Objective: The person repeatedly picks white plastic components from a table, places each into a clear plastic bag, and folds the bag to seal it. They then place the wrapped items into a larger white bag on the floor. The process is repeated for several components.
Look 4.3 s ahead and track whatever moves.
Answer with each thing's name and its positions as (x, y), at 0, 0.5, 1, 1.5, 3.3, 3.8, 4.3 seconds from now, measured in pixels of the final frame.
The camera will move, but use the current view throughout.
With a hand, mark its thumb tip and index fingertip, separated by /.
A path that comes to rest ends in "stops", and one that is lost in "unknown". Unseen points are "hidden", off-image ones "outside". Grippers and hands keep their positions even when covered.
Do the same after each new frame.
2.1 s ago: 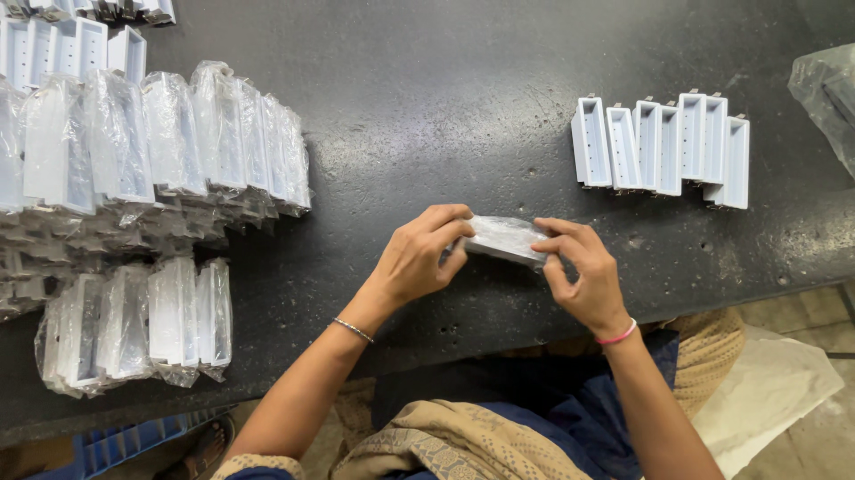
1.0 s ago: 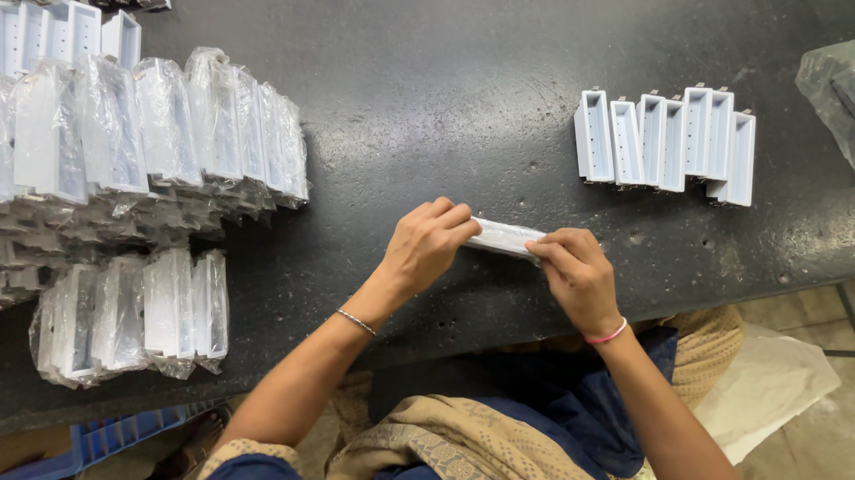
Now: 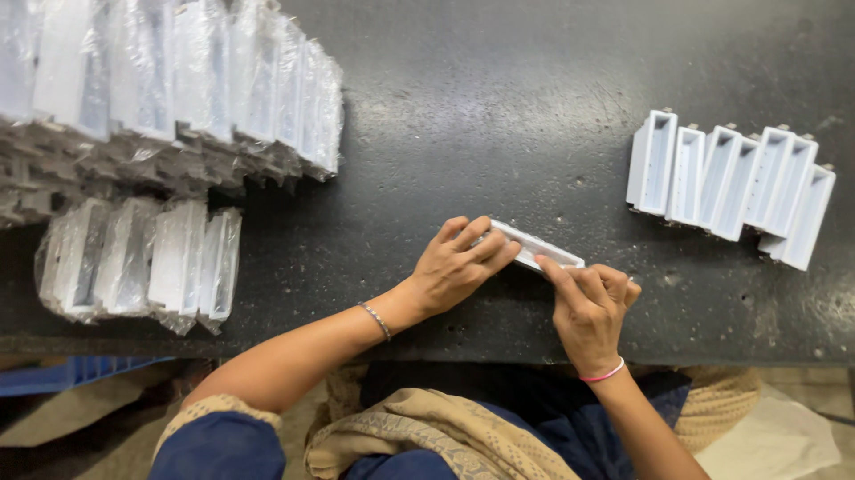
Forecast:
white plastic component in clear wrap: (532, 249) (542, 231) (247, 279) (199, 280) hidden hidden (255, 282)
clear plastic bag: hidden hidden hidden hidden (713, 447) (841, 427) (557, 262)
left hand: (495, 262)/(515, 243) (521, 210)/(531, 197) (295, 262)/(280, 229) (268, 258)/(247, 226) unknown
right hand: (559, 277)/(543, 258) (576, 227)/(574, 216) (334, 270)/(333, 251) (303, 289)/(283, 269) (719, 446)/(733, 447) outside (633, 300)/(654, 292)

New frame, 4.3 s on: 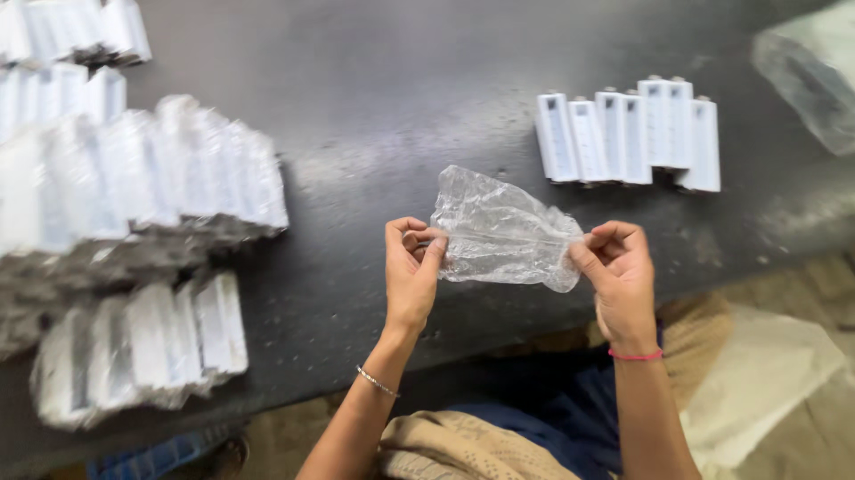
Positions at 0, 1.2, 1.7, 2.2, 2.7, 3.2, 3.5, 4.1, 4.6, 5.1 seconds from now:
clear plastic bag: (504, 233) (452, 237) (715, 303) hidden hidden hidden hidden hidden hidden hidden
clear plastic bag: hidden hidden hidden hidden hidden (711, 353) (784, 363) hidden hidden hidden
clear plastic bag: hidden hidden hidden hidden hidden hidden hidden hidden (731, 330) (707, 278)
left hand: (441, 239)/(426, 226) (402, 266)/(395, 219) (475, 271)/(494, 244) (484, 271)/(495, 265) (476, 270)/(487, 264) (483, 269)/(496, 262) (485, 270)/(496, 263) (464, 271)/(474, 265) (454, 262)/(462, 263) (564, 283)/(551, 242)
right hand: (583, 248)/(599, 234) (508, 272)/(528, 210) (710, 323)/(730, 313) (736, 352)/(765, 339) (728, 368)/(726, 358) (733, 342)/(737, 341) (801, 390)/(821, 377) (686, 352)/(683, 350) (747, 318)/(766, 320) (754, 293)/(777, 271)

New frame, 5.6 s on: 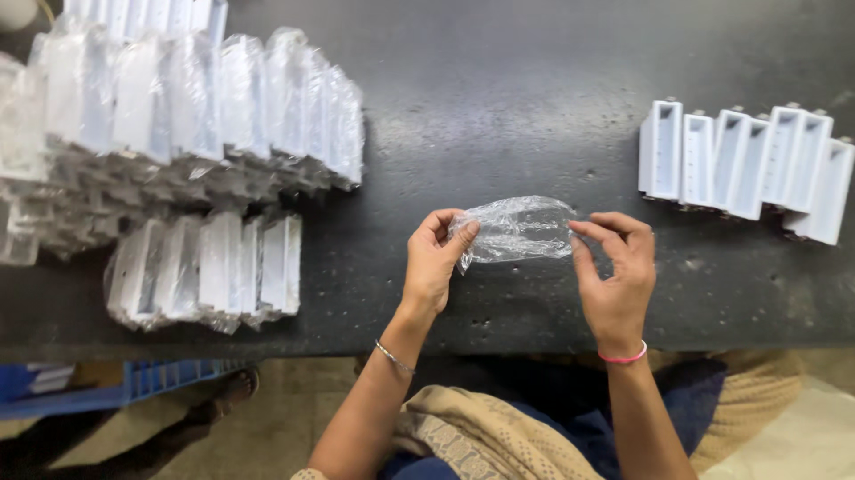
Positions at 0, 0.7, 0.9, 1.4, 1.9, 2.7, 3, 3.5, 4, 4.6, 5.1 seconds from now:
white plastic component: (661, 151) (661, 151) (661, 151) (661, 151) (661, 151) (661, 151) (661, 151) (661, 151) (661, 151) (598, 221) (531, 228)
clear plastic bag: (516, 231) (483, 201) (473, 202) (471, 173) (470, 172) (458, 110) (495, 85) (467, 164) (436, 173) (450, 188) (464, 207)
left hand: (477, 226)/(470, 216) (419, 205)/(409, 177) (443, 166)/(440, 155) (424, 82)/(426, 95) (421, 78)/(417, 84) (461, 27)/(447, 24) (478, 37)/(460, 37) (420, 128)/(411, 132) (505, 210)/(465, 156) (492, 193)/(491, 176) (526, 217)/(527, 194)
right hand: (569, 245)/(570, 226) (493, 252)/(512, 167) (488, 258)/(496, 174) (490, 245)/(505, 158) (489, 249)/(506, 166) (517, 217)/(513, 202) (522, 200)/(520, 182) (511, 203)/(550, 145) (593, 185)/(616, 163) (626, 232)/(623, 234) (559, 242)/(542, 235)

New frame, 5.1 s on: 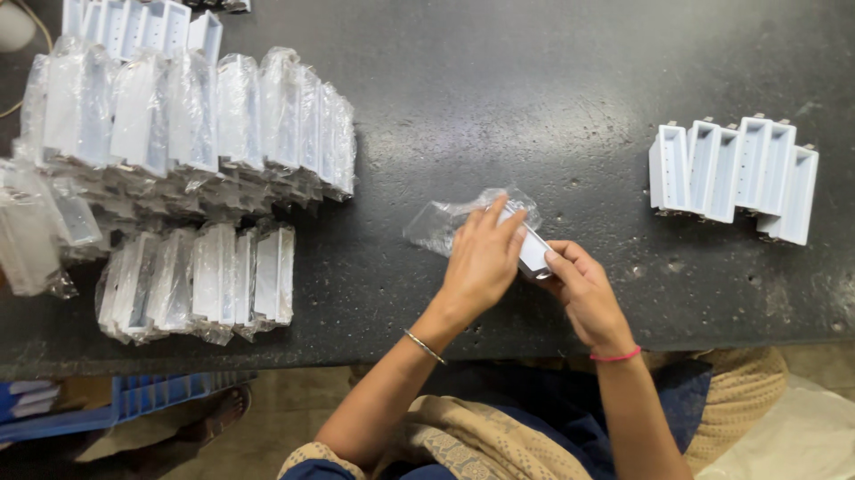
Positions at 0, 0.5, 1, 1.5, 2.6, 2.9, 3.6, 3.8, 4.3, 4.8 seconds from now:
white plastic component: (525, 241) (504, 212) (491, 248) (495, 189) (488, 230) (502, 228) (502, 237) (498, 237) (512, 238) (498, 279)
clear plastic bag: (461, 223) (456, 202) (436, 229) (474, 194) (513, 228) (521, 229) (521, 227) (504, 235) (518, 237) (492, 264)
left hand: (521, 231)/(520, 209) (477, 251)/(480, 226) (489, 231)/(493, 217) (513, 248)/(516, 230) (498, 212)/(504, 176) (503, 202)/(496, 202) (527, 225)/(508, 190) (541, 232)/(524, 208) (526, 207)/(514, 197) (502, 216)/(509, 186)
right hand: (552, 254)/(536, 247) (542, 232)/(523, 224) (519, 249)/(502, 237) (530, 227)/(517, 210) (537, 251)/(531, 244) (546, 252)/(546, 251) (604, 248)/(600, 245) (600, 254)/(595, 251) (521, 246)/(529, 209) (512, 266)/(505, 246)

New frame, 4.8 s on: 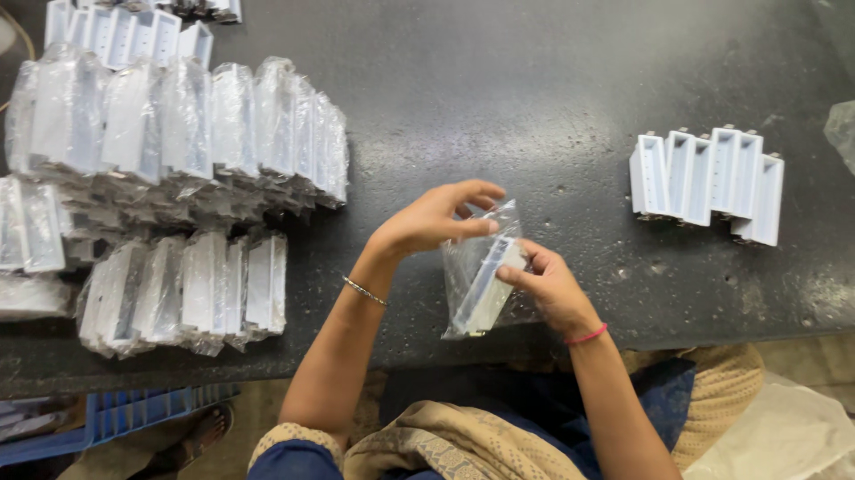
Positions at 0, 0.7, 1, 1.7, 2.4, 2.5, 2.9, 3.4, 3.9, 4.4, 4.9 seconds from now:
white plastic component: (488, 285) (506, 267) (498, 290) (506, 296) (496, 263) (495, 262) (495, 259) (491, 263) (493, 268) (502, 262) (506, 266)
clear plastic bag: (481, 271) (509, 247) (502, 272) (514, 282) (511, 255) (515, 250) (508, 251) (502, 257) (499, 264) (506, 259) (508, 264)
left hand: (491, 224)/(496, 194) (508, 276)/(493, 247) (508, 250)/(493, 244) (522, 266)/(496, 227) (501, 261)/(485, 222) (503, 258)/(489, 224) (505, 257)/(492, 234) (494, 267)/(492, 240) (485, 271)/(501, 246) (486, 270)/(507, 238) (492, 273)/(510, 243)
right hand: (501, 272)/(493, 253) (524, 260)/(519, 240) (516, 281)/(510, 258) (524, 290)/(513, 257) (538, 232)/(538, 224) (556, 223)/(553, 217) (528, 253)/(523, 236) (517, 257)/(511, 230) (512, 253)/(505, 241) (527, 246)/(503, 243) (518, 256)/(505, 248)

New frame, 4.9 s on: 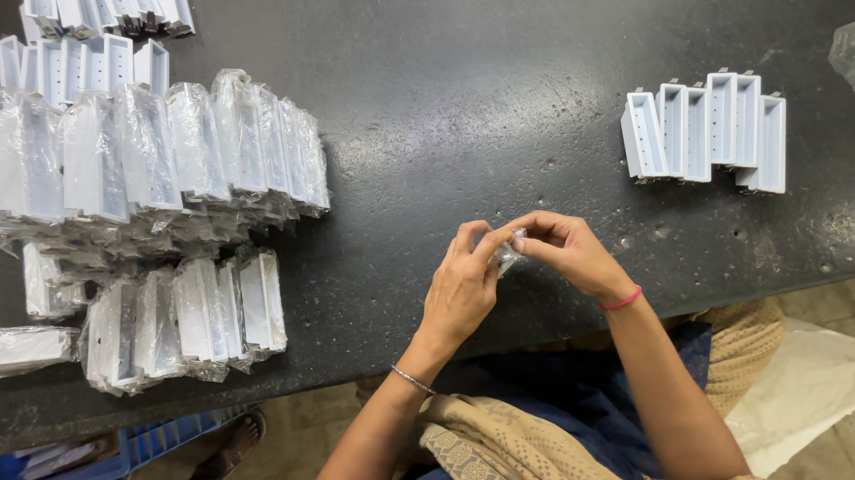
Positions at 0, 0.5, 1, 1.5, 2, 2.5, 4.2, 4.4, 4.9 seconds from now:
white plastic component: (506, 255) (502, 254) (504, 252) (520, 248) (531, 207) (299, 250) hidden hidden (247, 297)
clear plastic bag: (508, 252) (503, 252) (506, 250) (521, 246) (531, 207) (299, 250) hidden hidden (247, 297)
clear plastic bag: hidden hidden hidden hidden hidden hidden outside outside (473, 207)
left hand: (493, 263)/(507, 231) (491, 262)/(501, 231) (499, 262)/(503, 230) (517, 255)/(523, 225) (535, 215)/(519, 183) (325, 257)/(300, 222) (446, 198)/(438, 170) (517, 251)/(513, 232) (450, 234)/(459, 192)
right hand: (517, 243)/(504, 235) (522, 247)/(505, 232) (520, 241)/(510, 234) (539, 241)/(527, 230) (540, 204)/(548, 201) (542, 223)/(539, 207) outside outside (521, 237)/(526, 215)

